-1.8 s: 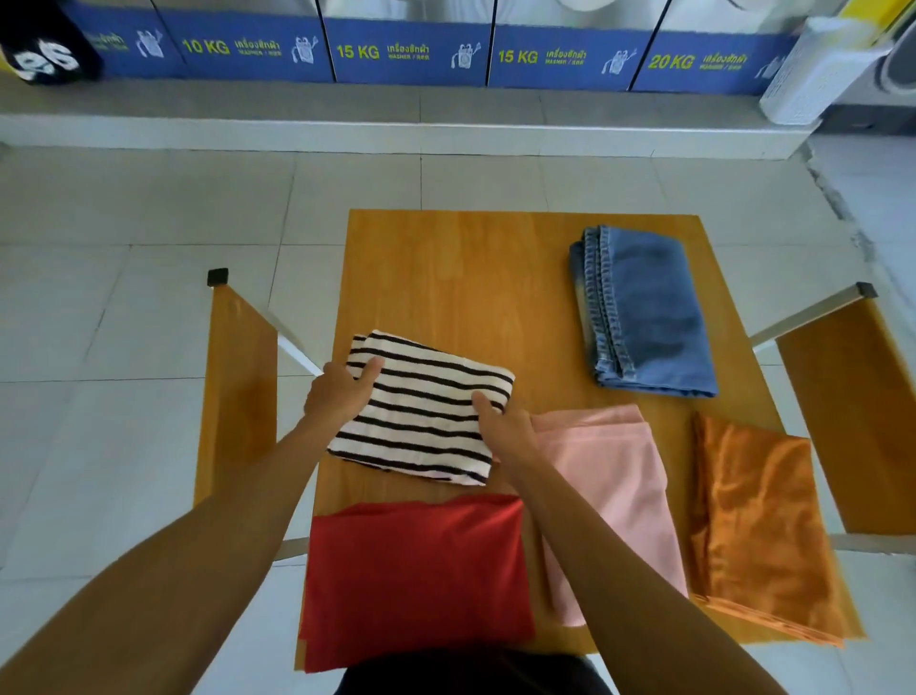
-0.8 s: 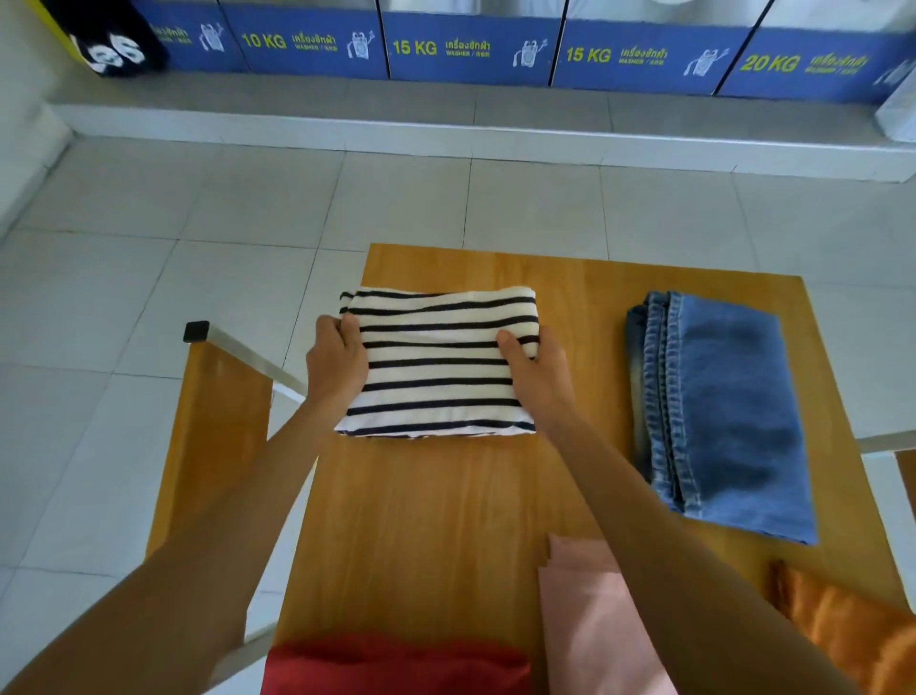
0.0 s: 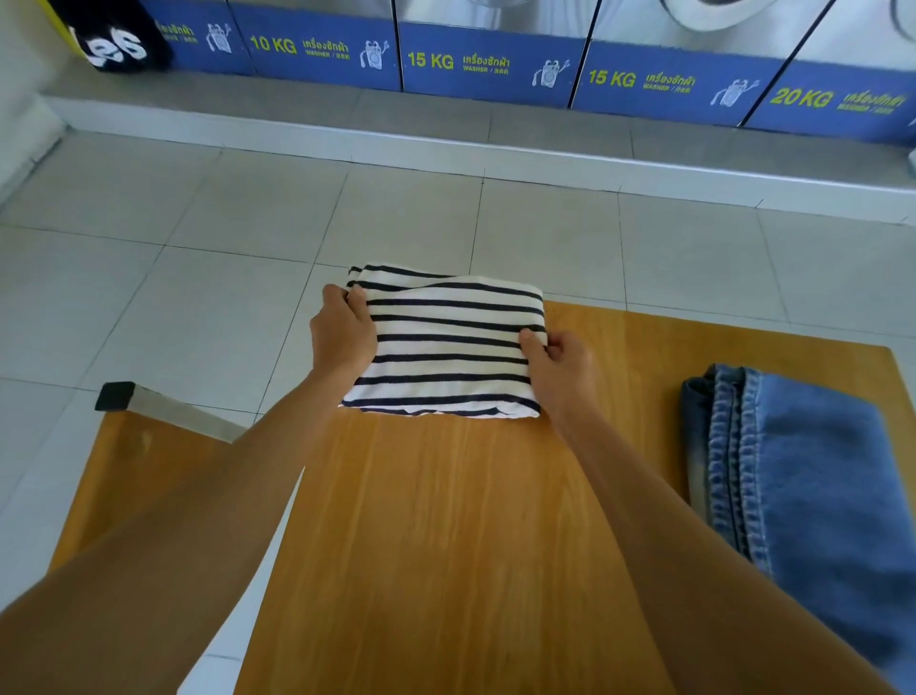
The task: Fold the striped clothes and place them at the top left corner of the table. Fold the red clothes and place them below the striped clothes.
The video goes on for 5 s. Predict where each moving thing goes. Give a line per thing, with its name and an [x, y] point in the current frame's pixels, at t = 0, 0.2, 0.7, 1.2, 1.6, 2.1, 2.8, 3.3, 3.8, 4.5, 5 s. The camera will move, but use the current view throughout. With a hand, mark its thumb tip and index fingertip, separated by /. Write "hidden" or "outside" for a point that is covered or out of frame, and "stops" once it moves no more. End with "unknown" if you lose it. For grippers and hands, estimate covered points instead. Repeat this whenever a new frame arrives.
folded red garment: outside outside outside outside outside outside outside outside [419, 650] [421, 500] [421, 500]
left hand: [353, 287]/[353, 305] [359, 285]/[348, 294] [422, 353]/[409, 311] [411, 558]/[382, 480] outside outside outside outside [270, 582]/[282, 575] [299, 556]/[277, 503] outside
right hand: [531, 330]/[536, 335] [530, 329]/[537, 337] [531, 337]/[541, 344] [497, 531]/[500, 515] outside outside outside outside [522, 650]/[537, 645] [640, 624]/[640, 601] outside

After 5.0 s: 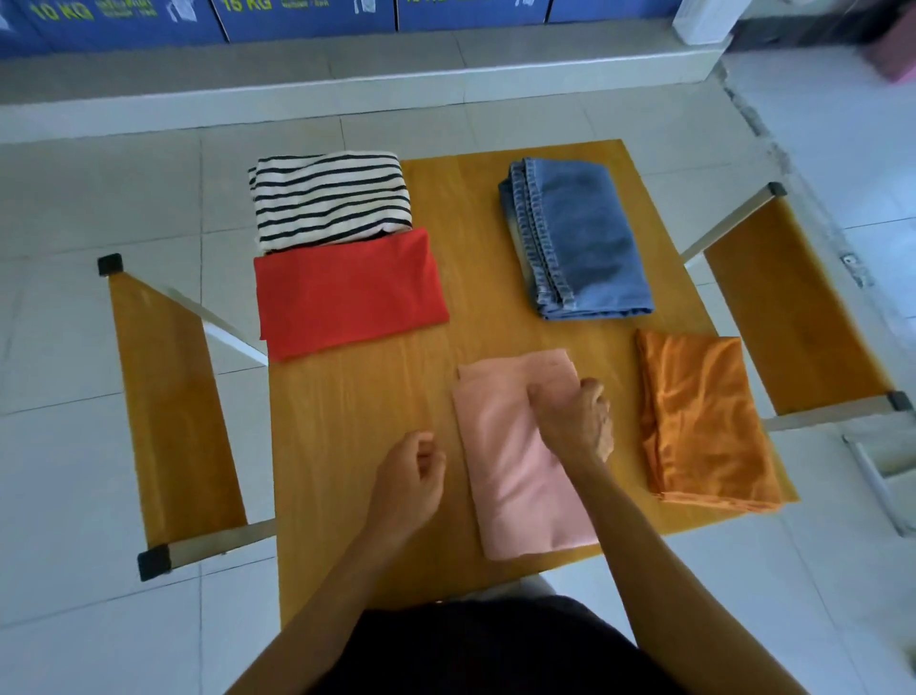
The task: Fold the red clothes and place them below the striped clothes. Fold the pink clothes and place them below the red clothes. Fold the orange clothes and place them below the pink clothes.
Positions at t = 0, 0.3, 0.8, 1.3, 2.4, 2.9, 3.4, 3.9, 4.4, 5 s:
folded pink garment: [524, 453] [441, 482] [389, 494] [364, 407] [355, 395] stops
folded orange garment: [707, 418] [707, 418] [707, 418] [707, 418] [707, 418] [684, 412] [590, 422] [534, 428] [519, 454] [402, 498]
left hand: [441, 449]/[433, 435] [390, 469]/[376, 470] [331, 548]/[321, 554] [269, 384]/[278, 401] [433, 420]/[433, 411] [622, 442]/[612, 439] [584, 440]/[557, 435] [546, 475]/[535, 497] [495, 482]/[475, 482] [323, 530]/[304, 530]
right hand: [533, 385]/[579, 393] [478, 428]/[512, 443] [411, 442]/[466, 413] [406, 367]/[440, 368] [523, 429]/[525, 420] [729, 433]/[751, 425] [655, 470]/[658, 492] [597, 390]/[612, 363] [587, 445]/[589, 427] [486, 476]/[477, 463]

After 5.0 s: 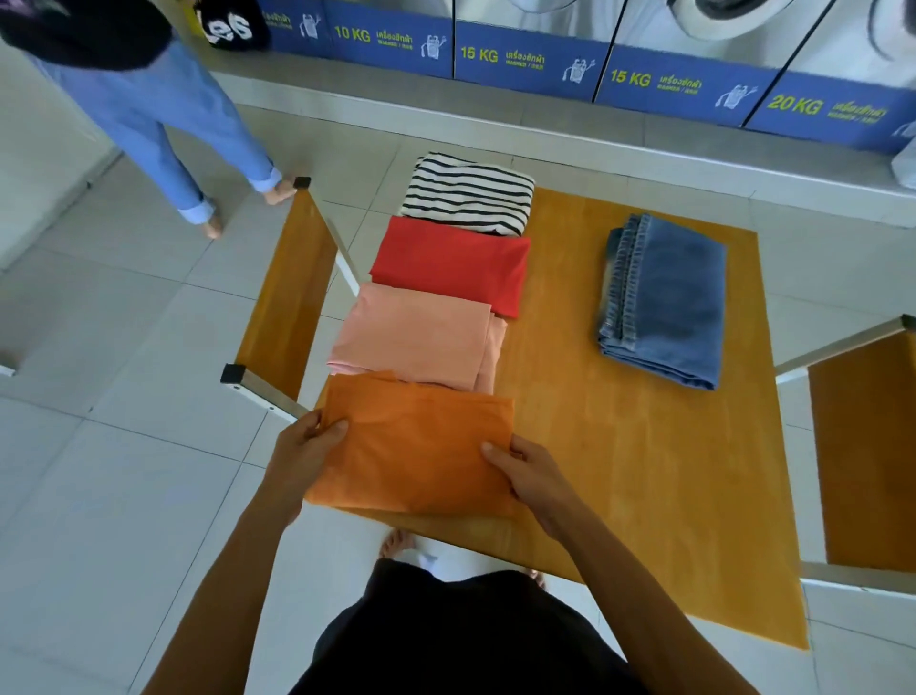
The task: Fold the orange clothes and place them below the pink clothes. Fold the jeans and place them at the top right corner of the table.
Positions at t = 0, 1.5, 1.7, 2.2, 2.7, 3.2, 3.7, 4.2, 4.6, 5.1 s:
folded orange garment: [414, 446] [398, 476] stops
folded blue jeans: [664, 301] [664, 301] [664, 301] [663, 299] [642, 254] [594, 221] stops
left hand: [344, 410]/[331, 412] [429, 352]/[426, 340] [493, 351]/[498, 345] [583, 303]/[587, 300] [613, 242]/[618, 218] [552, 256]/[568, 212] [546, 227]/[535, 187] [539, 225]/[512, 214] [512, 240]/[493, 216] [453, 279]/[441, 253]
right hand: [483, 438]/[483, 433] [507, 398]/[502, 389] [537, 381]/[529, 373] [665, 328]/[678, 375] [678, 286]/[713, 271] [647, 235]/[660, 201] [651, 237]/[648, 219] [652, 242]/[652, 224] [635, 244]/[661, 228] [534, 294]/[541, 280]

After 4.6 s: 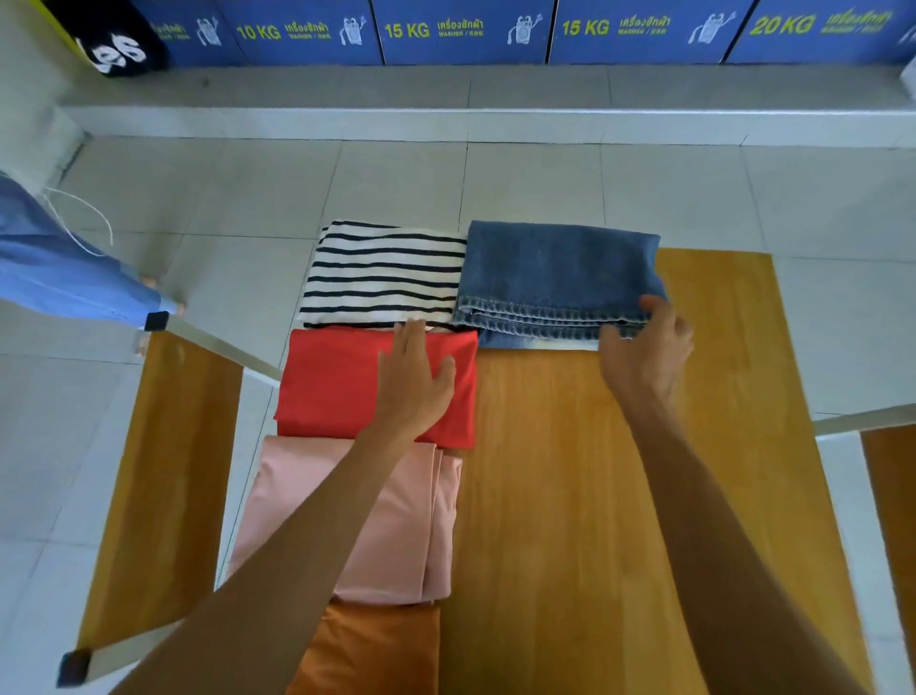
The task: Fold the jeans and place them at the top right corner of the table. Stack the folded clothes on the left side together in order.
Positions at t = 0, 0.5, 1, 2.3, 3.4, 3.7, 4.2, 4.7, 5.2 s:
folded red garment: [365, 385] [365, 385] [376, 386] [381, 303] [351, 316] stops
folded pink garment: [375, 527] [375, 527] [375, 527] [375, 527] [375, 527] [375, 527] [347, 522] [350, 394] [381, 254]
left hand: [448, 354]/[419, 318] [370, 444]/[352, 398] [302, 397]/[288, 384] [280, 270]/[288, 282] [293, 280]/[287, 267] [267, 437]/[259, 425] [285, 479]/[273, 493] [283, 351]/[289, 366] [311, 245]/[321, 253]
right hand: [614, 334]/[646, 303] [483, 449]/[492, 420] [455, 420]/[484, 397] [444, 287]/[451, 277] [488, 281]/[489, 268] [463, 414]/[471, 413] [402, 495]/[432, 507] [447, 348]/[452, 363] [463, 233]/[467, 251]

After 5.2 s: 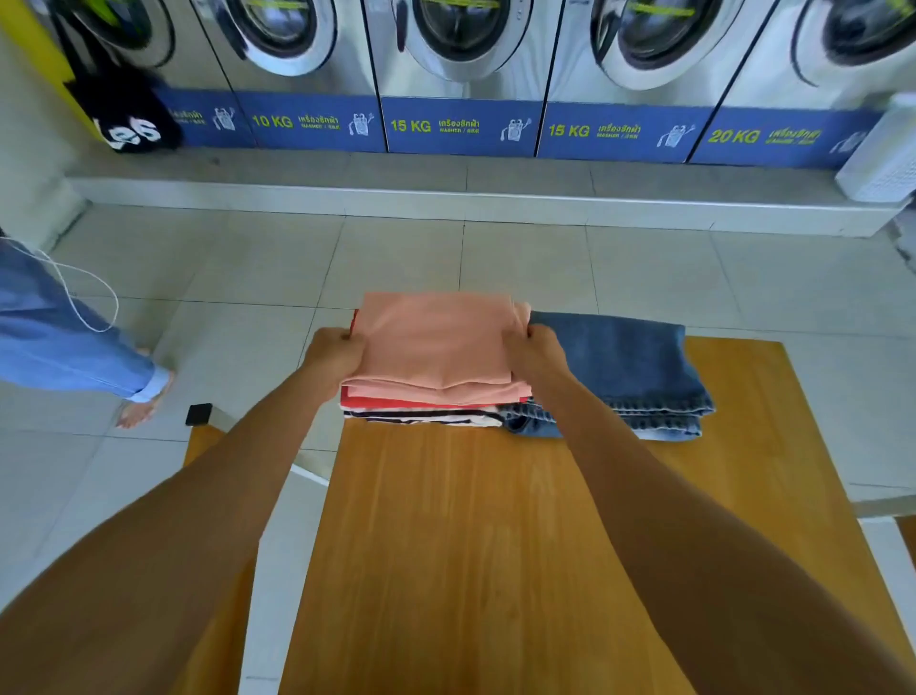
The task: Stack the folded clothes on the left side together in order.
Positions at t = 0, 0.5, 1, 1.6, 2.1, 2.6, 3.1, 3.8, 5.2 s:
folded pink garment: [437, 347] [438, 345] [425, 386] stops
folded orange garment: outside outside outside outside outside [419, 597] [433, 319] [436, 336] [431, 338]
left hand: [359, 334]/[366, 341] [357, 337]/[350, 334] [315, 564]/[317, 553] outside outside [308, 545]/[306, 532] [350, 261]/[343, 280] [354, 291]/[352, 310] [392, 299]/[377, 280]
right hand: [511, 326]/[511, 341] [517, 338]/[514, 355] [490, 561]/[499, 551] outside outside [503, 569]/[511, 569] [511, 275]/[513, 285] [506, 307]/[514, 315] [459, 316]/[484, 291]

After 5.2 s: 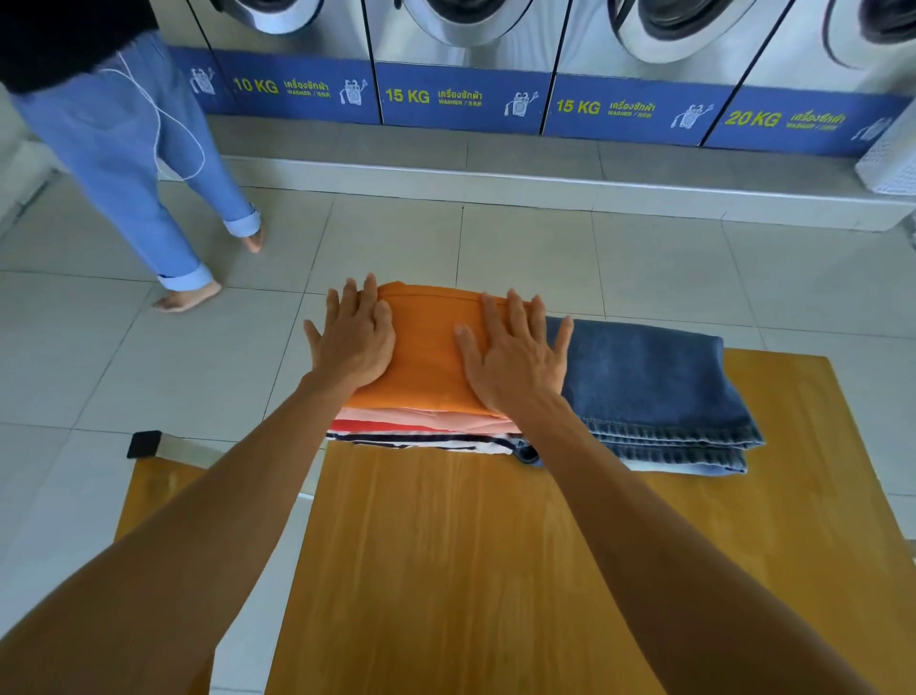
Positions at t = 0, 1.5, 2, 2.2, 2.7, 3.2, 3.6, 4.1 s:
left hand: [384, 301]/[367, 276] [422, 315]/[420, 286] [339, 310]/[331, 314] [342, 335]/[327, 341] [365, 354]/[335, 355] [319, 320]/[315, 301] [411, 320]/[391, 283] [410, 324]/[385, 285]
right hand: [464, 325]/[493, 293] [432, 342]/[461, 300] [410, 276]/[428, 242] [373, 284]/[384, 281] [333, 273]/[348, 278] [399, 234]/[400, 261] [469, 295]/[496, 274] [488, 324]/[523, 297]

